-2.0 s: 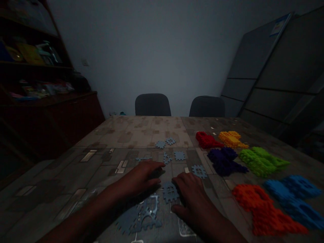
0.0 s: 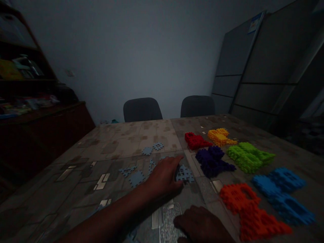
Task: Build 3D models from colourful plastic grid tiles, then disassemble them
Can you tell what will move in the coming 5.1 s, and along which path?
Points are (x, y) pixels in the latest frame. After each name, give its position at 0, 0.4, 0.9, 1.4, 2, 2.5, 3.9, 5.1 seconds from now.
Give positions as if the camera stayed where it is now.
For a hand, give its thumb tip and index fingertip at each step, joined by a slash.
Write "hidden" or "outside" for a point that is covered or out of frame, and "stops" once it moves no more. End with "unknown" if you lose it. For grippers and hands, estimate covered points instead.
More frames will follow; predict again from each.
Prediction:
grey square lattice tile: (182, 173) (187, 173) (188, 168) stops
grey solid square tile: outside outside outside outside outside (101, 240) (118, 219) (169, 189)
grey triangular tile with arch hole: (129, 242) (129, 242) (129, 242) (129, 242) (129, 242) (128, 242) (181, 201) hidden
left hand: (178, 183)/(182, 157) (186, 184)/(189, 160) (186, 178)/(189, 158) (186, 181)/(189, 158) (110, 193)/(118, 187) outside/(112, 222) (107, 238)/(123, 205) (165, 200)/(164, 187)
right hand: outside/(178, 228) (179, 230)/(182, 229) (175, 242)/(180, 228) (184, 232)/(180, 223) (192, 228)/(176, 217) outside/(136, 222) (192, 203)/(185, 196) (201, 192)/(189, 185)

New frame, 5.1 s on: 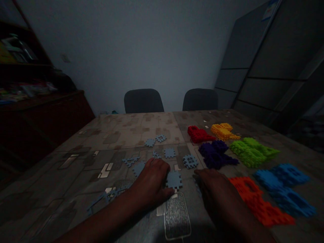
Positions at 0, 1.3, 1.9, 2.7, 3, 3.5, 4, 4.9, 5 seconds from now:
grey solid square tile: (173, 180) (183, 148) (186, 152) (187, 151) (187, 151) hidden hidden (185, 155) (186, 155)
left hand: (169, 190)/(168, 177) (182, 153)/(182, 143) (186, 151)/(187, 147) (194, 158)/(197, 154) (184, 156)/(196, 150) (183, 166)/(199, 163) (183, 166)/(199, 165) (180, 153)/(190, 154) (181, 154)/(190, 155)
right hand: (204, 183)/(192, 177) (201, 187)/(191, 182) (198, 194)/(189, 185) (195, 193)/(188, 183) (196, 194)/(188, 182) (195, 193)/(188, 180) (195, 193)/(188, 179) (197, 193)/(190, 185) (197, 193)/(190, 184)

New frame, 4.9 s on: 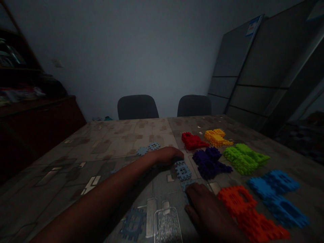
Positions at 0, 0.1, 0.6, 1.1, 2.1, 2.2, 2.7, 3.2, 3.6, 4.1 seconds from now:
grey square frame tile: (134, 223) (134, 223) (134, 223) (134, 223) (134, 223) (134, 223) (129, 229) (159, 223) (161, 221) (182, 172)
grey solid square tile: hidden hidden (163, 163) (168, 153) (177, 158) stops
left hand: (174, 162)/(184, 163) (175, 162)/(184, 163) (153, 154)/(160, 148) (168, 161)/(171, 145) (157, 157)/(162, 149) (143, 158)/(148, 152) (111, 177)/(118, 171) (110, 187)/(119, 178) (95, 190)/(108, 177) (94, 190)/(108, 176)
right hand: (191, 206)/(184, 197) (191, 207)/(184, 196) (186, 211)/(179, 205) (181, 214)/(172, 205) (174, 221)/(163, 212) (165, 231)/(156, 213) outside/(133, 222) (170, 214)/(161, 202) (167, 237)/(160, 214) (187, 177)/(184, 169)

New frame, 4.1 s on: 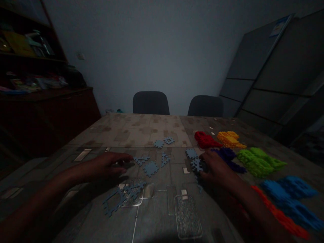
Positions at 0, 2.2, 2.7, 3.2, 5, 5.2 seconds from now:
grey triangular tile: (165, 159) (165, 159) (165, 159) (165, 159) (167, 163) (155, 187)
right hand: (202, 171)/(200, 163) (274, 223)/(256, 202) unknown

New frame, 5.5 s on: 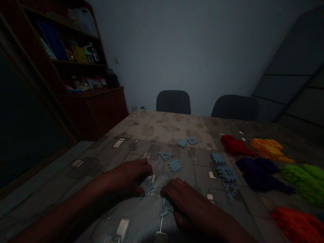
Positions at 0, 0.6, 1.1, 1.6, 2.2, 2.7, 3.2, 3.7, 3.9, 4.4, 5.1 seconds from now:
grey square tile with arch opening: hidden hidden (145, 187) (145, 187) (145, 187) (145, 187) (145, 187) (145, 187) (145, 187) (145, 187) (155, 202)
grey triangular tile: (166, 205) (176, 211) (227, 192) (230, 192) (229, 195) (231, 193) (231, 191) (231, 189) (233, 190) (236, 191) (236, 191)
grey triangular tile: (167, 209) (179, 215) (230, 195) (234, 195) (233, 197) (234, 195) (234, 193) (232, 192) (234, 192) stops
right hand: (181, 213)/(162, 198) (188, 219)/(175, 198) (237, 198)/(224, 183) (248, 198)/(237, 193) (245, 200)/(238, 196) (245, 204)/(238, 196) (244, 201)/(235, 192) (243, 199)/(235, 191) (245, 201)/(237, 191) (222, 208)/(212, 201) (200, 226)/(194, 220)

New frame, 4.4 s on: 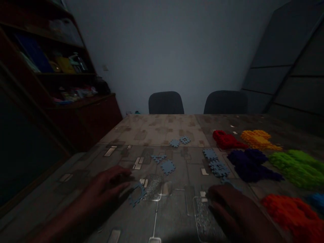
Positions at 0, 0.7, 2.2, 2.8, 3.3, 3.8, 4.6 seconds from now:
grey square tile with arch opening: (136, 194) (148, 207) (189, 170) (178, 197) (178, 197) (178, 197) (180, 200)
grey triangular tile: (158, 158) (158, 158) (158, 158) (158, 159) (157, 159) (161, 164) (161, 165)
left hand: (130, 182)/(133, 175) (139, 219)/(154, 192) (187, 177)/(186, 165) (162, 166)/(167, 158) (153, 163)/(158, 160) (156, 166)/(160, 171) (159, 169)/(163, 162)
right hand: (215, 204)/(206, 198) (198, 225)/(191, 219) (215, 206)/(203, 192) (206, 222)/(190, 207) unknown

